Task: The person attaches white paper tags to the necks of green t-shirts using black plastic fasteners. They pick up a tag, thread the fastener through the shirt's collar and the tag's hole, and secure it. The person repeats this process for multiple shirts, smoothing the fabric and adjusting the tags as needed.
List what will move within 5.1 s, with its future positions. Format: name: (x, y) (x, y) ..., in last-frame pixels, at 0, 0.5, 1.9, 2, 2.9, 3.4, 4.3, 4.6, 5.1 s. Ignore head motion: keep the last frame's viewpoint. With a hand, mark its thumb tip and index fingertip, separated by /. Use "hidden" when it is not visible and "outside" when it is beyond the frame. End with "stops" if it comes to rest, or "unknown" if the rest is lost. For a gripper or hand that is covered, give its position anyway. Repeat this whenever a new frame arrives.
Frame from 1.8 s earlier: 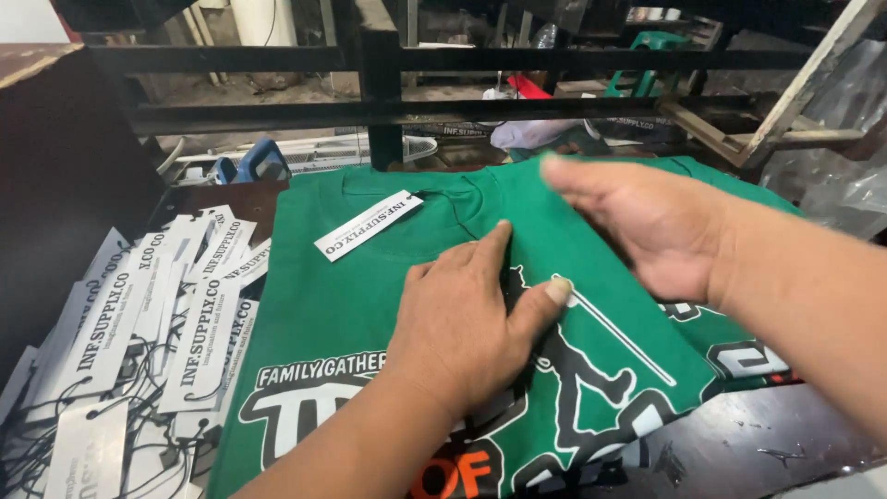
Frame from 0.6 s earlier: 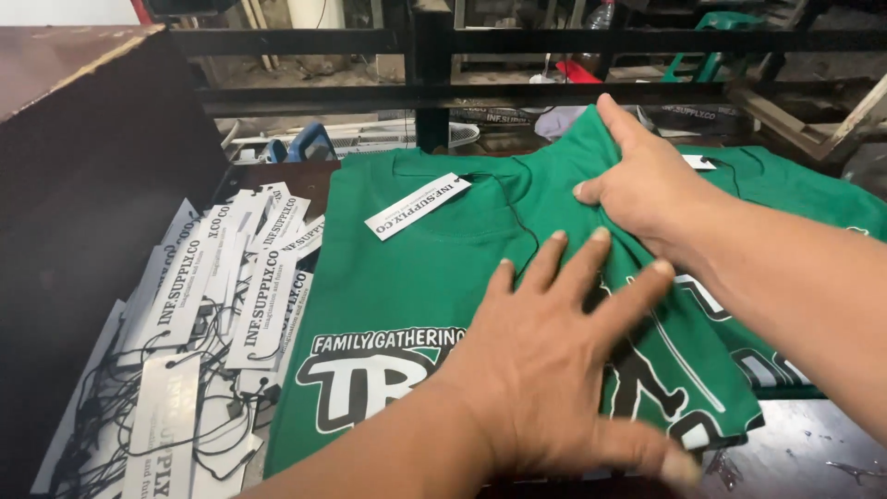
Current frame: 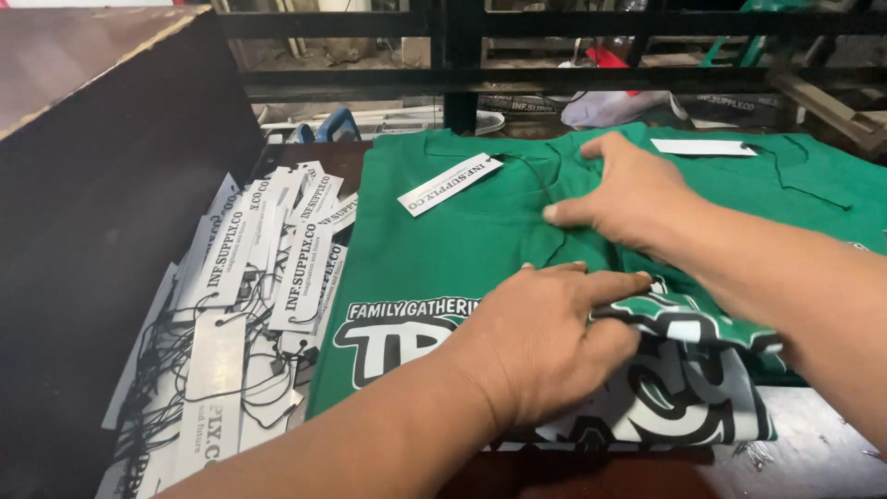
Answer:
green printed t-shirt with white tag: (527, 270) (534, 252) (538, 262) (534, 264) (784, 197) (864, 232) (838, 267) (842, 267) (808, 263)
left hand: (622, 331)/(647, 286) (604, 266)/(633, 241) (565, 309)/(559, 302) (582, 338)/(565, 321) outside outside (776, 217)/(717, 168) (764, 222)/(708, 175) (669, 177)/(618, 142)
right hand: (549, 214)/(587, 153) (573, 182)/(584, 106) (598, 154)/(638, 101) (581, 160)/(619, 102) (752, 95)/(802, 8) (870, 130)/(872, 151) (855, 215)/(857, 137) (873, 211)/(858, 160) (884, 219)/(853, 166)

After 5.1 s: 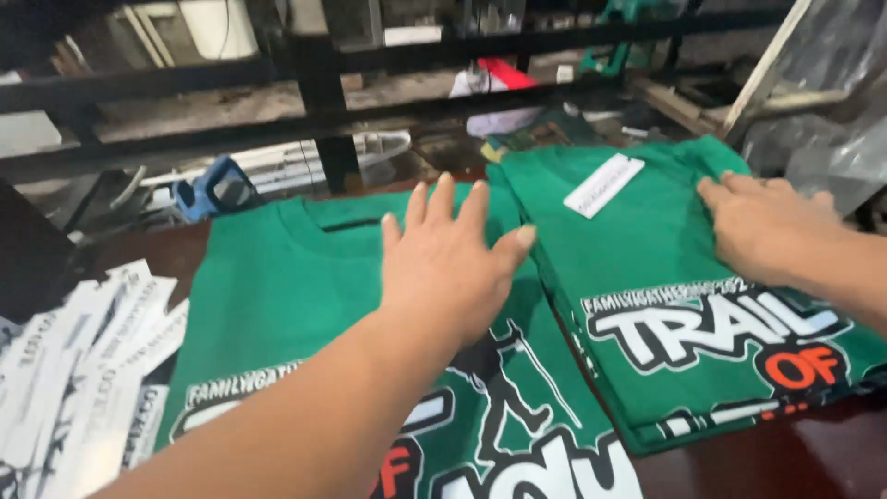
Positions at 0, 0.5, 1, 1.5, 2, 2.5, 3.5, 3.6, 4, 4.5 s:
green printed t-shirt with white tag: (679, 277) (439, 271) stops
white paper tag with black string: hidden hidden hidden (9, 387) outside outside outside outside outside outside
left hand: (524, 230)/(474, 190) (217, 339)/(182, 300) (72, 416)/(33, 432) outside outside outside outside outside outside outside
right hand: (732, 227)/(699, 176) (395, 249)/(373, 203) (252, 322)/(251, 293) (261, 321)/(254, 301) (262, 326)/(251, 308) (216, 345)/(188, 318) (26, 376)/(18, 321) (42, 374)/(14, 303) (79, 347)/(62, 365) (29, 407)/(35, 401)

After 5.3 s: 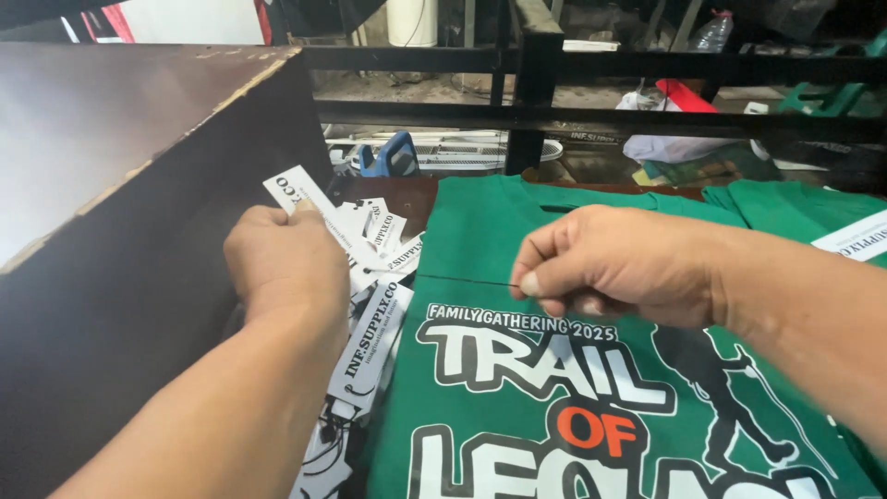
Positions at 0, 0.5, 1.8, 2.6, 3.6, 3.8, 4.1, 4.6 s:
white paper tag with black string: (326, 229) (345, 254) (370, 275) (362, 276) stops
left hand: (303, 211)/(308, 235) (322, 250)/(295, 254) (568, 269)/(567, 261) (571, 194)/(581, 200) (559, 207)/(558, 214) stops
right hand: (524, 292)/(529, 300) (582, 260)/(571, 269) (573, 249)/(577, 232) (619, 219)/(612, 210) (605, 215)/(606, 218) (608, 215)/(611, 227) (611, 221)/(606, 224) (598, 210)/(601, 220)

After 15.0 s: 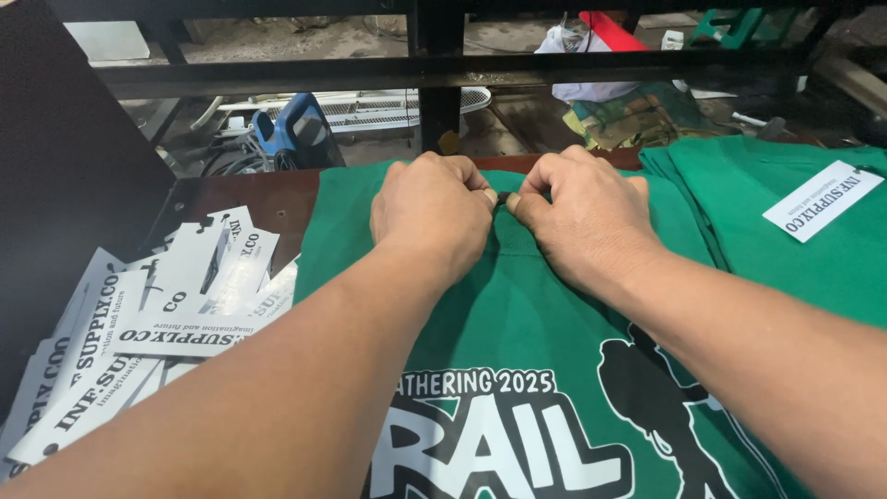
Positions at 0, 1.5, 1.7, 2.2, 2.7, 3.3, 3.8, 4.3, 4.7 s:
white paper tag with black string: (191, 333) (139, 334) (139, 335) (161, 334) (155, 291) (168, 330) (152, 330) (183, 329) (185, 329)
left hand: (477, 200)/(480, 219) (480, 195)/(489, 203) (479, 194)/(486, 202) (487, 196)/(487, 200) (481, 196)/(485, 198) (490, 195)/(488, 211) (489, 191)/(494, 208) stops

